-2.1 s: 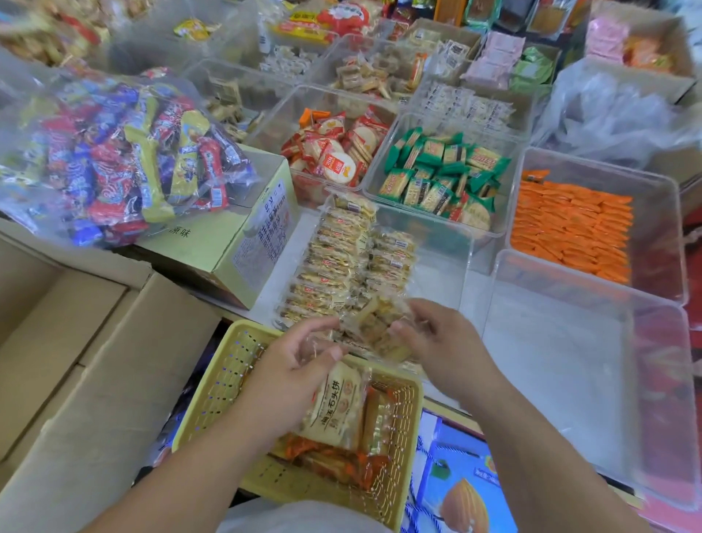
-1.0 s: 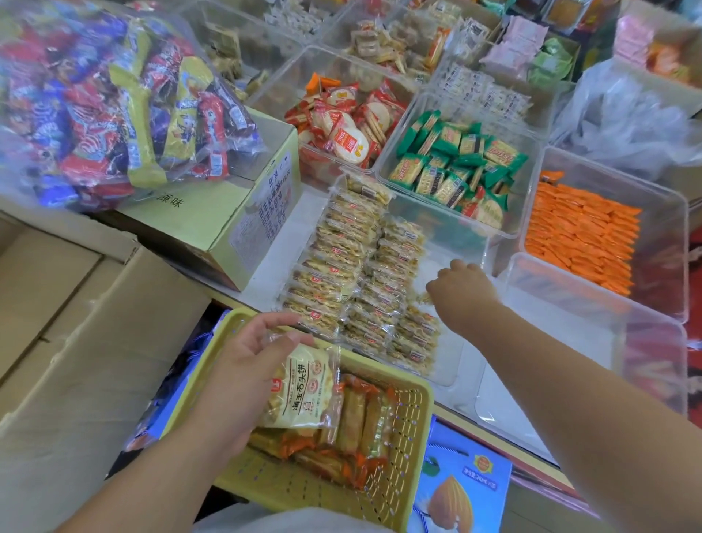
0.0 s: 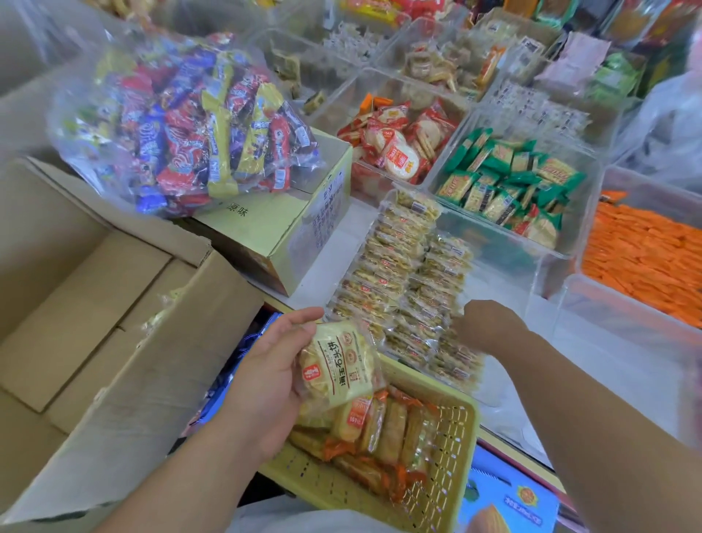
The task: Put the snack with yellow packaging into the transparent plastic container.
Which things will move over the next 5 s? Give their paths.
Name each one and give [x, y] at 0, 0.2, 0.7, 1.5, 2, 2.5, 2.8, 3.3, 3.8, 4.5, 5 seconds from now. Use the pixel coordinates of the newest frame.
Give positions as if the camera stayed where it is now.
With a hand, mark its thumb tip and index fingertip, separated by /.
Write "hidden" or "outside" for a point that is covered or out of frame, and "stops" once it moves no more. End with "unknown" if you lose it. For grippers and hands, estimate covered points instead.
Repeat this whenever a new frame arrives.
yellow cracker packet in clear wrap: [335, 365] [357, 352] [499, 337] [465, 315] [462, 321] [469, 317] stops
yellow cracker packet in clear wrap: hidden hidden hidden hidden hidden hidden hidden [118, 307] [167, 296] [96, 275] [213, 446]
yellow cracker packet in clear wrap: hidden hidden hidden hidden hidden hidden hidden [89, 337] [140, 329] [54, 319] outside
left hand: [313, 329]/[325, 316] [342, 317]/[359, 307] [516, 344]/[503, 308] [412, 345]/[386, 277] [411, 347]/[386, 278] [411, 347]/[387, 279] [354, 377]/[344, 308] [118, 313]/[111, 294] [193, 288]/[187, 295] [135, 291]/[126, 291] [247, 421]/[240, 409]
right hand: [465, 322]/[471, 335] [438, 311]/[436, 304] [483, 340]/[486, 307] [484, 319]/[477, 320] [483, 321]/[477, 327] [446, 322]/[464, 316] [395, 331]/[402, 314] [130, 348]/[139, 311] [137, 350]/[141, 319] [139, 346]/[132, 291] [332, 420]/[323, 349]

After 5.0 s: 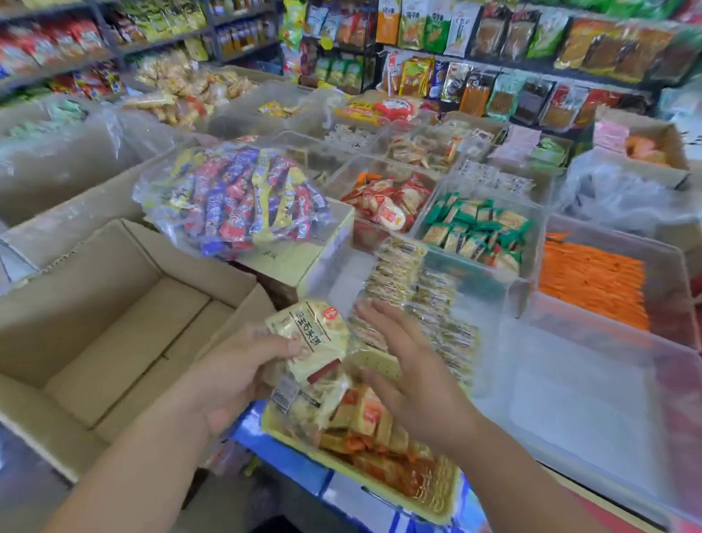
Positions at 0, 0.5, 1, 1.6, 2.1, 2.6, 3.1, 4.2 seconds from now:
yellow cracker packet in clear wrap: [310, 337] [437, 359] [483, 292] [457, 313] [453, 324] [462, 313] stops
yellow cracker packet in clear wrap: [307, 398] [424, 407] [400, 283] [394, 283] [401, 271] [431, 290] [443, 315] [458, 294]
left hand: [311, 359]/[307, 350] [407, 331]/[417, 348] [390, 294]/[387, 284] [383, 300]/[382, 289] [392, 292]/[387, 278] [408, 329]/[438, 306] [422, 304]/[430, 319] [383, 338]/[382, 307]
right hand: [362, 370]/[357, 309] [450, 370]/[441, 339] [501, 304]/[493, 291] [478, 315]/[468, 318] [469, 323]/[469, 328] [456, 302]/[441, 299] [457, 331]/[453, 306] [479, 300]/[467, 293]

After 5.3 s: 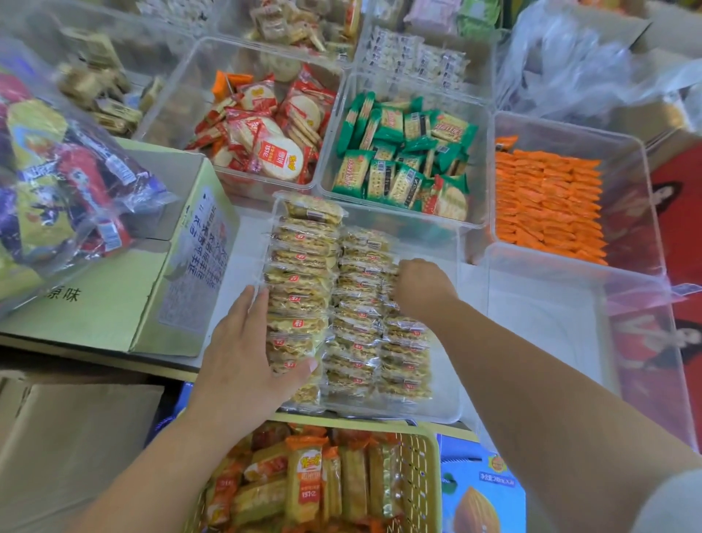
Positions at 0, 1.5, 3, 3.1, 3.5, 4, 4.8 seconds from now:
yellow cracker packet in clear wrap: [313, 210] [343, 201] hidden [395, 274] [393, 278] [396, 275] [402, 271]
yellow cracker packet in clear wrap: [307, 231] [307, 231] [307, 231] [307, 231] [307, 231] [303, 226] [351, 209]
right hand: [410, 284]/[405, 279] [367, 195]/[369, 205] unknown

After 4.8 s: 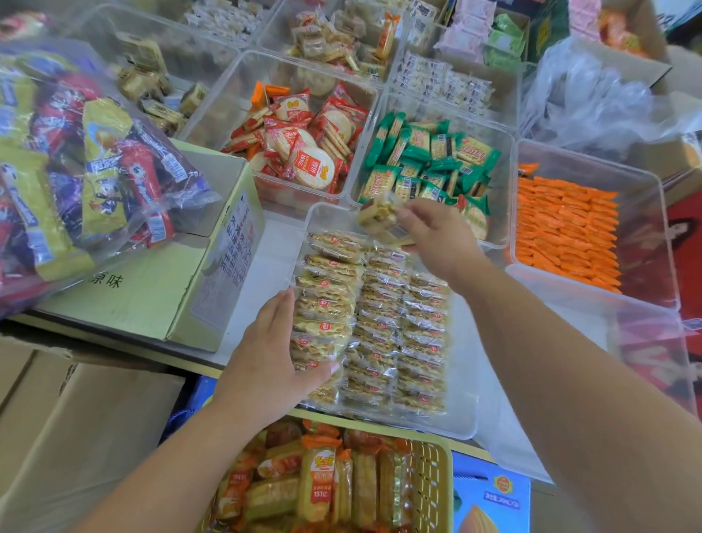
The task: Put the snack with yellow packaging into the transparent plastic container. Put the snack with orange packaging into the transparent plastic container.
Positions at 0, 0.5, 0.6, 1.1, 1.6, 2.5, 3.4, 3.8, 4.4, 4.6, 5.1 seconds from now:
yellow cracker packet in clear wrap: [385, 221] [430, 265] [424, 262] stops
left hand: [337, 360]/[287, 281] [336, 361]/[287, 280] [337, 362]/[289, 280] [337, 362]/[289, 280] [338, 363]/[292, 281] [339, 362]/[292, 281] [347, 394]/[281, 293] [319, 316]/[259, 276] [275, 288]/[273, 283] [278, 309]/[260, 298] [283, 443]/[274, 404]
right hand: [401, 210]/[398, 225] [438, 250]/[443, 265] [438, 253]/[440, 265] [405, 275]/[435, 245] [395, 280]/[434, 255] [394, 284]/[429, 260] [307, 248]/[308, 250] [379, 223]/[371, 215] [379, 269]/[376, 259] [360, 300]/[356, 308] [377, 402]/[373, 401]

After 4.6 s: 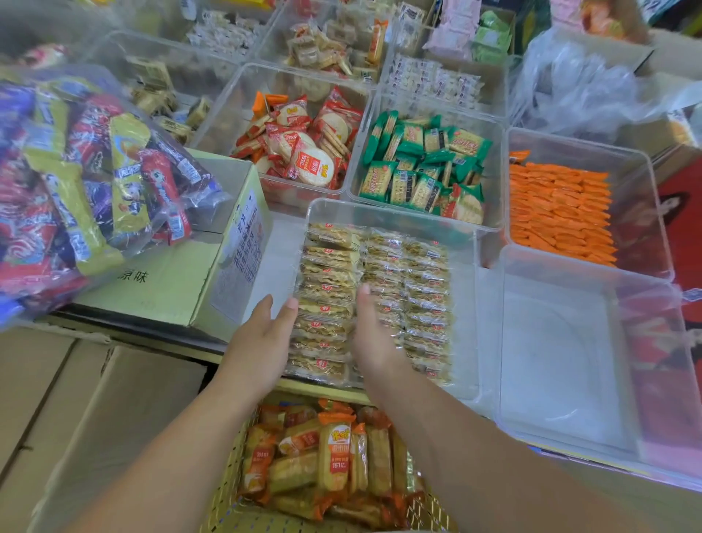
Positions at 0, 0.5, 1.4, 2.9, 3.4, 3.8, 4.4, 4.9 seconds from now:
bunch of orange-ended snack packets: hidden [374, 477] [380, 471] outside [644, 478] [596, 383] [511, 396] [505, 403]
bunch of orange-ended snack packets with red label: [335, 452] [335, 452] [341, 466] outside [605, 507] [544, 448] [555, 464] [539, 459]
left hand: [289, 293]/[271, 288] [300, 407]/[290, 376] [362, 488]/[349, 447] outside/[621, 524] [603, 487]/[616, 468] [546, 428]/[532, 408] [549, 448]/[554, 436] [544, 443]/[532, 428]
right hand: [363, 280]/[361, 294] [383, 368]/[380, 370] [359, 471]/[399, 436] [626, 496]/[612, 481] [614, 471]/[582, 433] [568, 388]/[559, 358] [508, 406]/[488, 365] [502, 397]/[483, 363]

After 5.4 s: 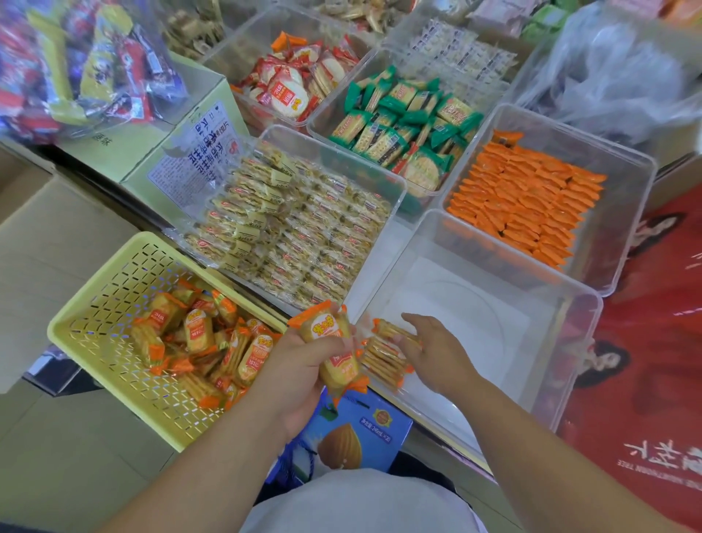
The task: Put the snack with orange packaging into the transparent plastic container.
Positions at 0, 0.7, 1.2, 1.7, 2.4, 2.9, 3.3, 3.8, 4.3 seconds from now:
bunch of orange-ended snack packets with red label: [332, 348] [400, 309] [404, 324] [396, 324] [395, 325] [385, 327] stops
handful of orange-ended snack packets: [186, 330] [186, 330] [186, 330] [186, 330] [186, 330] [186, 330] [187, 328] [197, 332] [205, 332]
left hand: [352, 349]/[354, 318] [410, 303]/[391, 272] [376, 369]/[342, 307] [376, 371]/[343, 314] [339, 378]/[327, 333] [162, 354]/[185, 316] [150, 366]/[183, 304] [168, 372]/[194, 318] [171, 373]/[195, 328]
right hand: [398, 333]/[403, 314] [397, 328]/[391, 312] [404, 334]/[413, 312] [414, 341]/[414, 304] [387, 340]/[408, 306] [317, 356]/[330, 334] [189, 375]/[211, 342] [207, 335]/[266, 328] [198, 346]/[242, 326]

